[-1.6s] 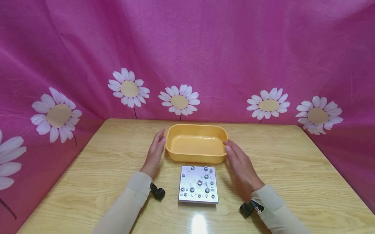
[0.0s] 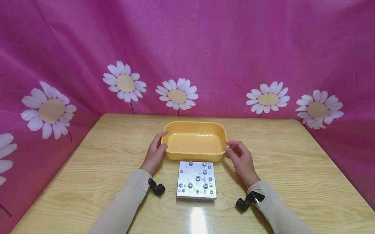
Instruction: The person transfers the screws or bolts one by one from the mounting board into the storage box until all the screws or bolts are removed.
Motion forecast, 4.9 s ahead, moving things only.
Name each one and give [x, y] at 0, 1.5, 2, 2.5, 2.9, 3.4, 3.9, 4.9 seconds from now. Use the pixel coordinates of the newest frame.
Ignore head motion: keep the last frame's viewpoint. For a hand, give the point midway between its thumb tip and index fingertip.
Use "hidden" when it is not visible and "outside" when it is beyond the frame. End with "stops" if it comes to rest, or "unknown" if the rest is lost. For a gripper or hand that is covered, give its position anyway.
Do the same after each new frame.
thin silver screw: [209, 167] [210, 167] [209, 167] [210, 167] [209, 166] [210, 166] [210, 164] [205, 143]
right hand: [227, 144] [211, 162] [211, 166] [211, 166] [212, 165] [212, 163] [213, 162] [209, 139]

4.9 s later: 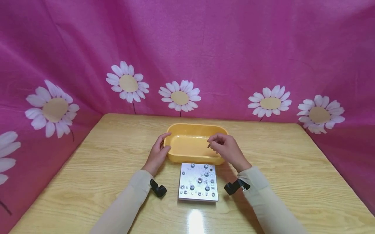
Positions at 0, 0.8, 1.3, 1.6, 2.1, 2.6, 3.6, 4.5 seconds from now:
thin silver screw: [209, 145] [205, 142] [206, 143] [204, 139] stops
right hand: [211, 141] [207, 142] [204, 144] [204, 144] [205, 144] [210, 147] [215, 177] [215, 177]

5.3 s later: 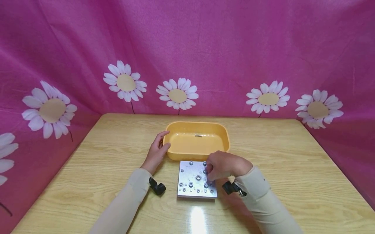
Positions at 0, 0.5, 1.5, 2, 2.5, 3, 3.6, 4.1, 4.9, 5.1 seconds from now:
thin silver screw: [210, 178] [210, 178] [210, 176] [209, 171] [205, 156] [204, 147] [202, 147] [200, 149] [217, 147] [217, 147]
right hand: [212, 175] [211, 175] [212, 174] [210, 170] [206, 155] [206, 145] [203, 146] stops

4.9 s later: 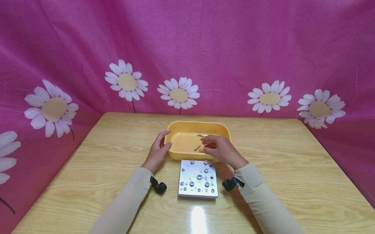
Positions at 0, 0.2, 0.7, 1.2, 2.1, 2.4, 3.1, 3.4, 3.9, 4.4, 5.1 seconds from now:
right hand: [203, 144] [203, 144] [205, 151] [203, 164] [201, 174] [200, 176] [200, 177] [200, 176] [200, 176] [200, 175] [201, 172]

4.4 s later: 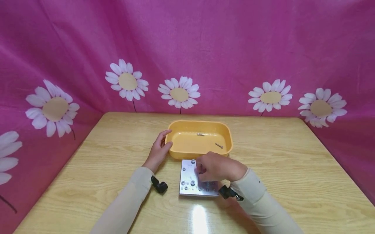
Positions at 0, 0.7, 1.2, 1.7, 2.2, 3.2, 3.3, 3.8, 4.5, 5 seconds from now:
thick silver bolt: [200, 174] [200, 173] [199, 171] [199, 167] [198, 154] [207, 145] stops
right hand: [201, 174] [202, 171] [201, 168] [200, 166] [201, 154] [209, 144] stops

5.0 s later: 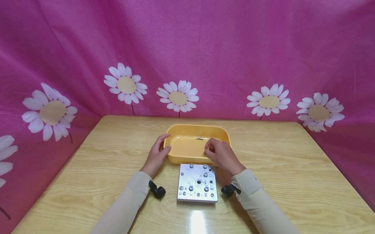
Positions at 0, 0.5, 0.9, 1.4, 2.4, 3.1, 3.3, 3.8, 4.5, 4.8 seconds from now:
right hand: [207, 149] [209, 146] [211, 149] [209, 172] [215, 189] stops

